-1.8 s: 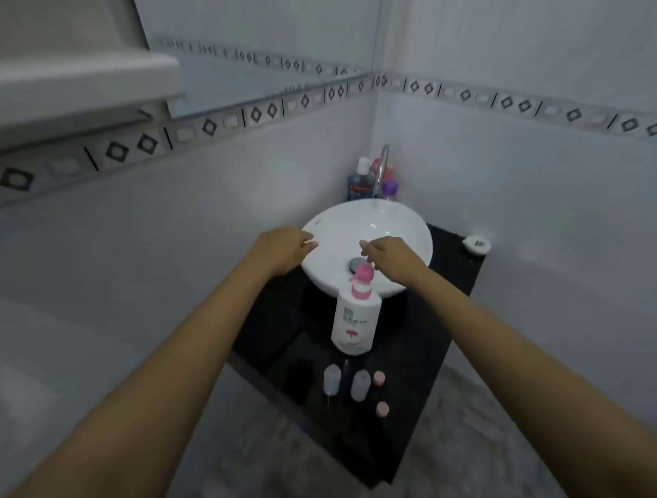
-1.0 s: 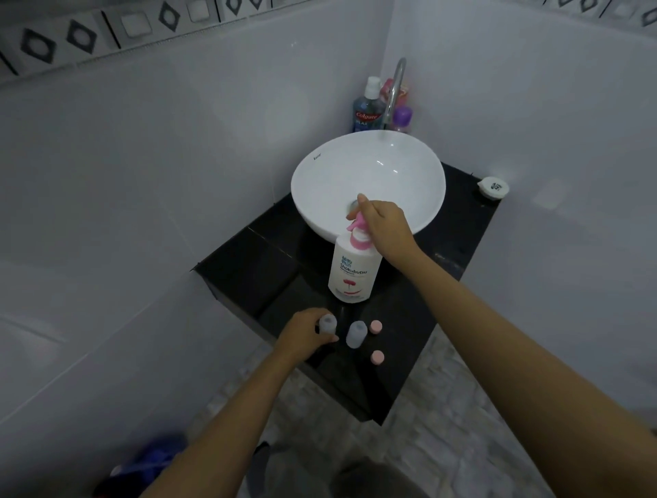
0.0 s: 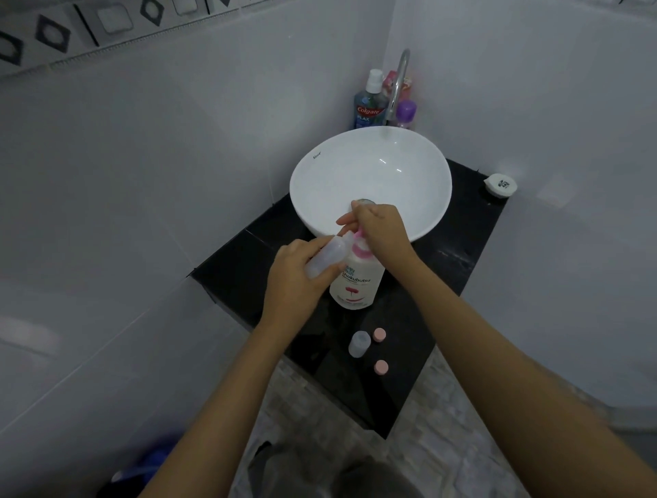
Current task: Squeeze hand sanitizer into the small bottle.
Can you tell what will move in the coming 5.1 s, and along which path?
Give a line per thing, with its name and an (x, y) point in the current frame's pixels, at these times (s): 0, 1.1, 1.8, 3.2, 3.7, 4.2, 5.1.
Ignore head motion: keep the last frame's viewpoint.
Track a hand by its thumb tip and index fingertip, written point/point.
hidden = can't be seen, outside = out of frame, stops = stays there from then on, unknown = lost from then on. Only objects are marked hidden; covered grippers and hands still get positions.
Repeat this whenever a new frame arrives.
small translucent bottle: (326, 257) (330, 248) (329, 252) (328, 252) (329, 250) (330, 249) (331, 240)
left hand: (345, 260)/(331, 233) (347, 254)/(338, 225) (343, 261)/(337, 233) (343, 258)/(336, 230) (345, 254)/(340, 228) (346, 253)/(339, 227) (345, 246)/(340, 219)
right hand: (355, 204)/(340, 226) (356, 200)/(340, 219) (354, 209)/(337, 224) (360, 211)/(340, 226) (362, 209)/(342, 222) (361, 207)/(341, 219) (361, 199)/(346, 213)

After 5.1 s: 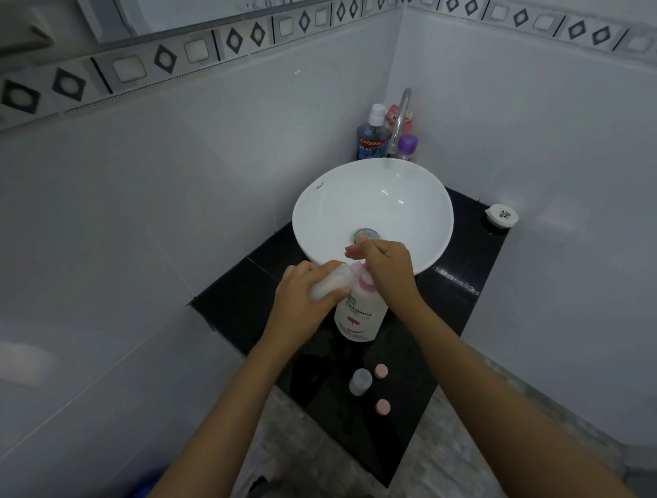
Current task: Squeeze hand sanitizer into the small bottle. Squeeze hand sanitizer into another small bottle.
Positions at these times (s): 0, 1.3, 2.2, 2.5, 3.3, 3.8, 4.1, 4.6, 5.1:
small translucent bottle: (333, 281) (332, 336) hidden hidden (327, 376) stops
small translucent bottle: (360, 382) (360, 382) (361, 384) (361, 374) (326, 289) (332, 284) stops
left hand: (346, 285)/(342, 257) (343, 345)/(337, 324) (367, 392)/(360, 360) (368, 377)/(358, 358) (342, 289)/(331, 268) (349, 285)/(340, 264) stops

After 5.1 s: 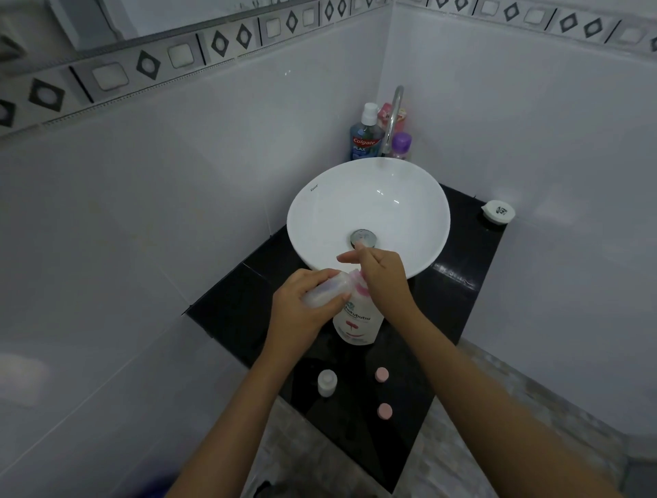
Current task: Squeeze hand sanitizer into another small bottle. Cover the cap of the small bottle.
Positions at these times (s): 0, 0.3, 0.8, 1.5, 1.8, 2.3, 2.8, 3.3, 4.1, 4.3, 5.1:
small translucent bottle: (330, 290) (328, 291) (330, 289) (329, 287) (332, 292) (332, 291) (332, 290) (335, 290) (329, 292) (321, 290) (339, 368)
left hand: (347, 292)/(337, 269) (346, 293)/(336, 268) (347, 291)/(339, 268) (347, 291)/(339, 266) (349, 295)/(341, 272) (349, 293)/(341, 272) (349, 293)/(343, 271) (349, 294)/(344, 271) (339, 291)/(330, 274) (332, 289)/(322, 272) (348, 366)/(341, 344)
right hand: (361, 245)/(341, 256) (357, 245)/(342, 257) (358, 246)/(342, 258) (361, 242)/(343, 252) (358, 251)/(341, 259) (358, 251)/(340, 262) (360, 250)/(342, 259) (360, 248)/(341, 259) (357, 238)/(350, 247) (362, 236)/(356, 246) (373, 368)/(385, 360)

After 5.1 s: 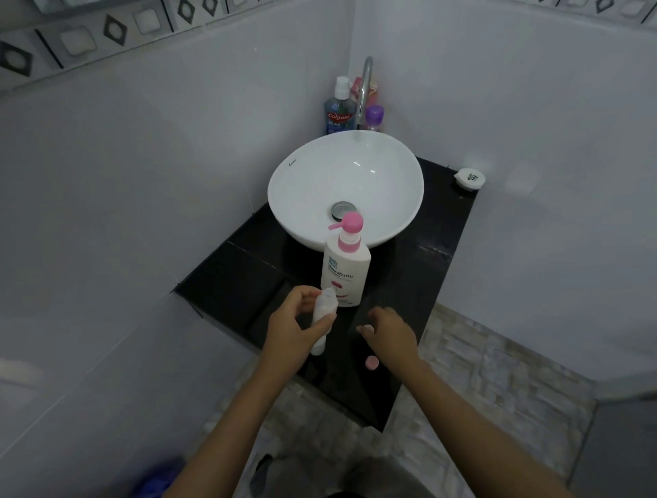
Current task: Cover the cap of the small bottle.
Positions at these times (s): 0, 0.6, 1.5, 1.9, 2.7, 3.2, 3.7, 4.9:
small translucent bottle: (318, 347) (318, 347) hidden hidden hidden hidden (317, 341) (320, 313)
small translucent bottle: (324, 310) (322, 312) (343, 316) (345, 315) (345, 316) (345, 321) (340, 354) (344, 353)
small pink cap: (368, 330) (363, 298) (372, 308) (371, 306) (374, 309) (366, 309) (345, 344) (347, 342)
small pink cap: (372, 362) (372, 362) (372, 362) (372, 362) (372, 362) (372, 362) hidden (369, 310)
left hand: (334, 314)/(326, 296) (334, 316)/(331, 295) (355, 316)/(359, 296) (357, 315)/(360, 295) (357, 317)/(361, 296) (358, 333)/(346, 288) (320, 364)/(313, 318) (324, 322)/(323, 299)
right hand: (359, 324)/(370, 317) (363, 298)/(362, 293) (370, 306)/(371, 289) (368, 302)/(369, 303) (369, 302)/(368, 295) (360, 306)/(361, 299) (347, 344)/(338, 328) (366, 311)/(367, 305)

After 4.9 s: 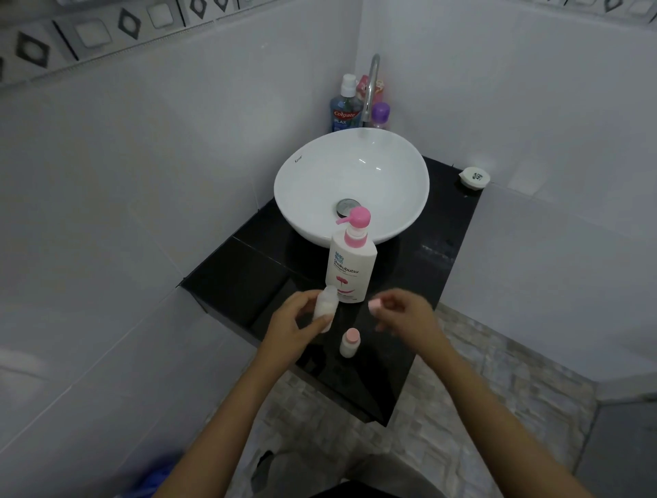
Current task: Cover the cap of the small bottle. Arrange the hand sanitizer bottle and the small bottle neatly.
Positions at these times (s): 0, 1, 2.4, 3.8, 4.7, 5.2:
white pump bottle with pink top: (351, 264) (351, 264) (351, 264) (351, 264) (340, 261) (223, 234)
small translucent bottle: (325, 308) (348, 290) (342, 287) (320, 339) stops
small pink cap: (375, 305) (384, 279) (376, 276) (320, 328) stops
left hand: (330, 316)/(329, 293) (354, 292)/(361, 272) (351, 288)/(357, 268) (318, 352)/(324, 325) (328, 271)/(325, 253) (223, 246)/(206, 237)
right hand: (372, 306)/(372, 300) (379, 276)/(379, 269) (370, 271)/(370, 268) (371, 311)/(377, 299) (349, 277)/(350, 255) (245, 238)/(235, 222)

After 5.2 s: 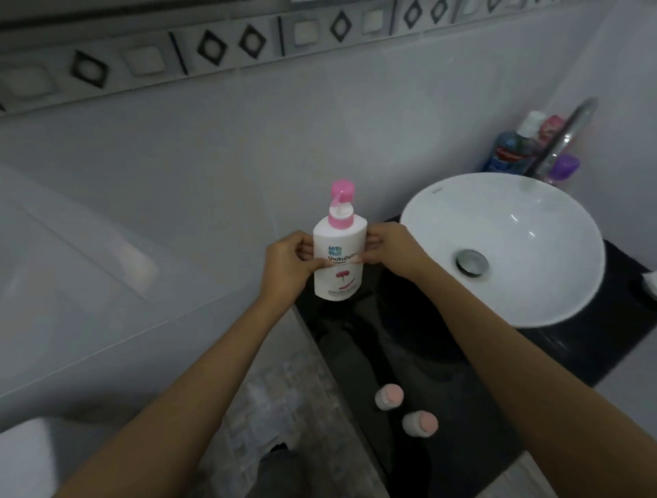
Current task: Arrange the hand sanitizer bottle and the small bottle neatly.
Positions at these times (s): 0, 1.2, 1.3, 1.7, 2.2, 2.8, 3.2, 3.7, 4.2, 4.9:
white pump bottle with pink top: (339, 255) (306, 234) stops
small translucent bottle: (386, 398) (386, 398) (386, 398) (386, 398) (388, 400) (386, 395) (358, 344) (311, 284) (309, 276) (310, 276)
small translucent bottle: (417, 424) (417, 424) (417, 424) (417, 424) (415, 423) (414, 418) (394, 356) (335, 278) (326, 270) (325, 271)
small pink cap: (428, 422) (428, 422) (428, 422) (428, 422) (427, 421) (427, 413) (403, 347) (338, 265) (326, 257) (325, 257)
small pink cap: (393, 393) (393, 393) (393, 393) (393, 393) (393, 392) (391, 386) (360, 330) (309, 273) (308, 266) (308, 264)
left hand: (333, 264)/(321, 249) (293, 268)/(282, 260) (315, 290)/(309, 280) (394, 424)/(413, 381) (384, 408)/(399, 390) (385, 405)/(393, 383) (360, 351)/(362, 327) (318, 287)/(308, 279) (315, 277)/(307, 273) (315, 286)/(303, 276)
right hand: (357, 264)/(353, 241) (343, 241)/(352, 218) (367, 253)/(372, 234) (473, 410)/(453, 378) (417, 434)/(426, 414) (416, 428)/(423, 405) (396, 366)/(398, 346) (336, 279)/(338, 273) (324, 269)/(329, 268) (324, 273)/(328, 262)

